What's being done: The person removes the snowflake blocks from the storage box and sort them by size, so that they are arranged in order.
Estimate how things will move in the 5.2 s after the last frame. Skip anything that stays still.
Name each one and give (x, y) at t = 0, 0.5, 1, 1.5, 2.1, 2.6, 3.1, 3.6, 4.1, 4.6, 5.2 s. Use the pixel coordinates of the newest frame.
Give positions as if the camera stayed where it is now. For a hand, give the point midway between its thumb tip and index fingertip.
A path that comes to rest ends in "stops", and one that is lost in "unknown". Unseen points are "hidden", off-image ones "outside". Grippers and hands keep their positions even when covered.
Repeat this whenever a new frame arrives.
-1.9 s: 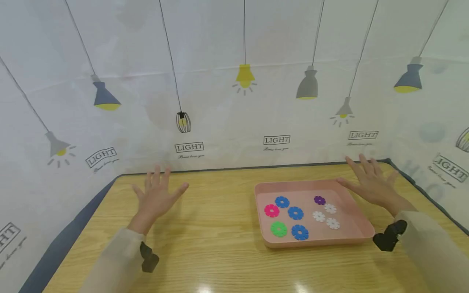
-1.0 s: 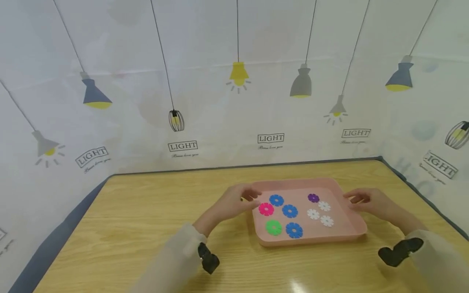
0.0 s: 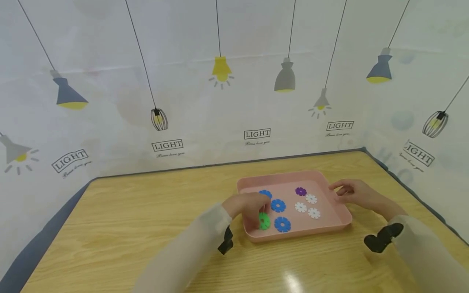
green snowflake block: (264, 221) (244, 201) (231, 216) stops
pink snowflake block: (255, 205) (255, 205) (255, 205) (255, 205) (255, 205) (255, 205) (257, 205) (257, 204) (250, 201) (219, 215) (214, 222)
left hand: (261, 215) (245, 196) (232, 208) (231, 207) (237, 195) (258, 192) (260, 203) (259, 202) (252, 196) (222, 207) (216, 214)

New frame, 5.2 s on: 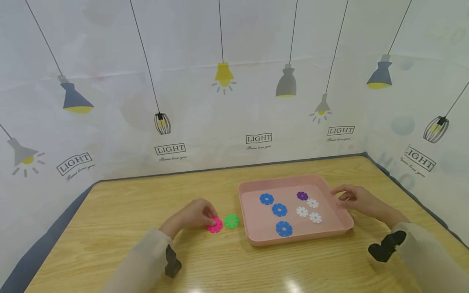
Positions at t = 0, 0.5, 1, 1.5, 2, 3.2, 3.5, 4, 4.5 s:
blue snowflake block: (284, 229) (284, 229) (284, 229) (284, 229) (285, 230) (272, 213) (243, 213) (203, 226) (198, 228)
left hand: (217, 217) (222, 209) (254, 192) (280, 211) (284, 224) (270, 206) (243, 206) (206, 217) (201, 220)

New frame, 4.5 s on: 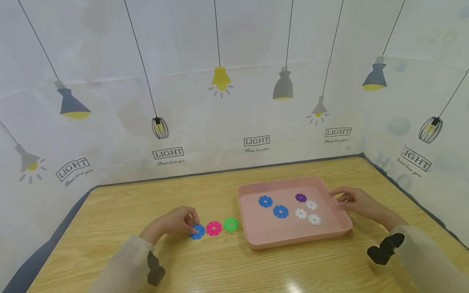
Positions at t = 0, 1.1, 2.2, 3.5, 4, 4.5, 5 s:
blue snowflake block: (266, 202) (266, 202) (267, 201) (241, 202) (191, 222) (181, 234) (181, 236)
left hand: (200, 223) (252, 195) (268, 198) (246, 197) (200, 216) (189, 225) (189, 226)

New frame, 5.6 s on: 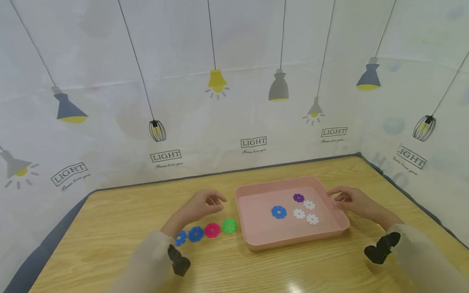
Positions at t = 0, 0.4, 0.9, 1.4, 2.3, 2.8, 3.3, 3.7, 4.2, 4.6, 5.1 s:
blue snowflake block: (278, 212) (278, 212) (278, 212) (278, 212) (278, 211) (268, 204) (229, 212) (177, 224) (159, 241) stops
left hand: (225, 201) (258, 193) (280, 198) (283, 206) (278, 207) (269, 199) (230, 205) (183, 217) (166, 232) (165, 234) (178, 218)

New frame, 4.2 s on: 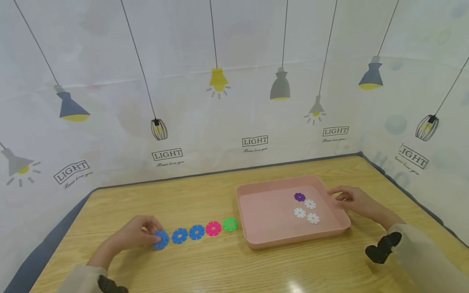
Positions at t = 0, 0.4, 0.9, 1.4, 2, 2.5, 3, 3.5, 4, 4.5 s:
small white snowflake block: (300, 212) (300, 212) (300, 212) (300, 212) (300, 212) (300, 212) (301, 212) (295, 215) (283, 201) (229, 203)
left hand: (167, 231) (167, 232) (180, 217) (245, 198) (292, 195) (300, 203) (299, 208) (293, 211) (281, 198) (228, 199)

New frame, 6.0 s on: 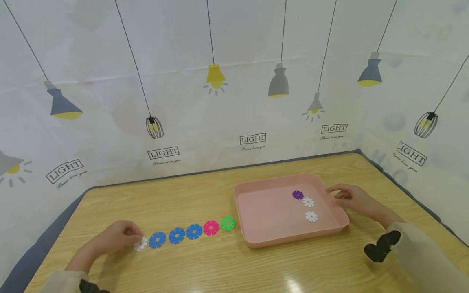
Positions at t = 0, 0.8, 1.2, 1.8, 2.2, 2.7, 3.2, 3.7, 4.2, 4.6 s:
small purple snowflake block: (298, 195) (298, 195) (298, 195) (298, 195) (298, 195) (295, 206) (290, 209) (271, 202) (216, 210) (163, 226)
left hand: (148, 232) (232, 196) (265, 191) (291, 193) (296, 196) (289, 203) (287, 206) (270, 197) (218, 206) (169, 221)

